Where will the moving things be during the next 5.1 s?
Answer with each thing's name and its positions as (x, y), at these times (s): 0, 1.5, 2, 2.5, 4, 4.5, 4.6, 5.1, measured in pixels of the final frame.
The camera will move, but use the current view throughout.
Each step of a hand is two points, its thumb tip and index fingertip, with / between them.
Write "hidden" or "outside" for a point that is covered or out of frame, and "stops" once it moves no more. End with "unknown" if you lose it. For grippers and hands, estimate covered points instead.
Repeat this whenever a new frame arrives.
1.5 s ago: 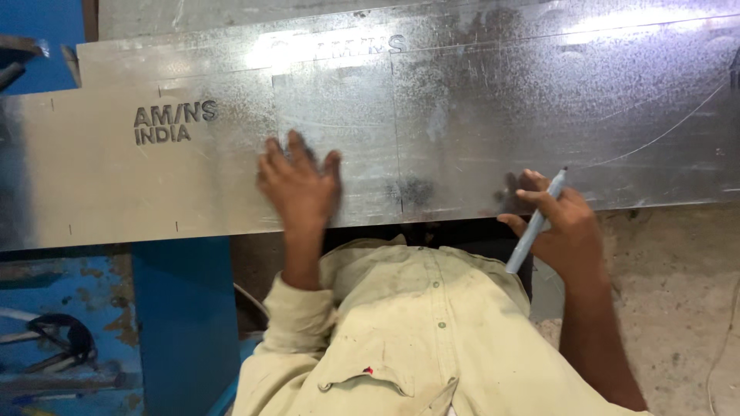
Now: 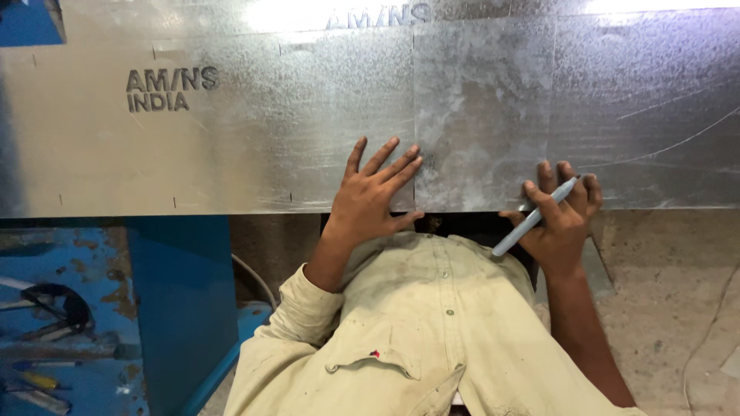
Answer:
light grey marker pen: (535, 217) (546, 220) (549, 220) (549, 214) (543, 213) (550, 206) (587, 207) (625, 111)
small rectangular metal template sheet: (483, 114) (476, 108) (478, 108) (477, 109) (473, 110) (469, 107) (473, 108) (487, 110)
left hand: (421, 213)/(419, 160) (412, 207)/(408, 143) (413, 206)/(409, 141) (415, 204)/(410, 140) (408, 202)/(404, 140) (401, 208)/(399, 137) (400, 208)/(395, 134) (479, 220)/(495, 140)
right hand: (499, 208)/(526, 188) (524, 205)/(533, 193) (526, 202)/(536, 194) (527, 199)/(537, 190) (518, 195)/(527, 195) (512, 206)/(535, 184) (555, 204)/(575, 174) (593, 83)/(573, 84)

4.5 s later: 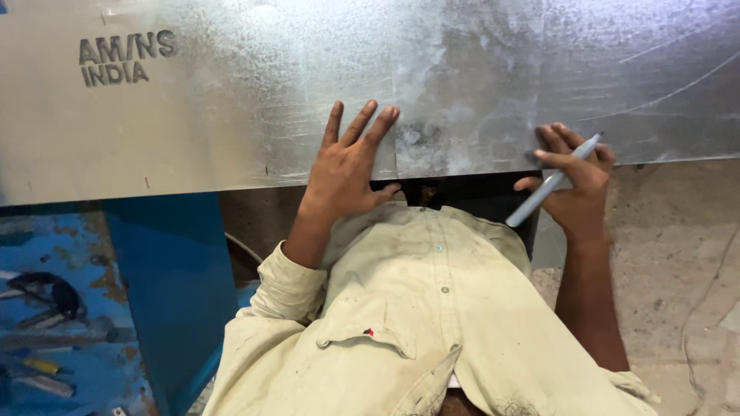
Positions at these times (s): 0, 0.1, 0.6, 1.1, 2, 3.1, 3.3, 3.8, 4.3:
light grey marker pen: (554, 180) (593, 180) (637, 75) (624, 12) (616, 20) (605, 190) (602, 193) (597, 200) (634, 191)
small rectangular metal template sheet: (467, 76) (471, 76) (486, 78) (480, 88) (482, 87) (481, 76) (479, 78) (481, 79) (492, 67)
left hand: (397, 187)/(393, 111) (396, 187)/(388, 108) (479, 197)/(495, 111) (493, 184)/(518, 127) (490, 181)/(515, 123) (489, 175)/(518, 118) (487, 179)/(517, 119) (488, 179)/(516, 118) (488, 190)/(522, 120)
right hand: (514, 182)/(539, 157) (559, 178)/(581, 146) (603, 44)/(581, 47) outside outside (576, 158)/(573, 152) (576, 161)/(571, 157) (571, 167)/(568, 165) (616, 157)/(617, 142)

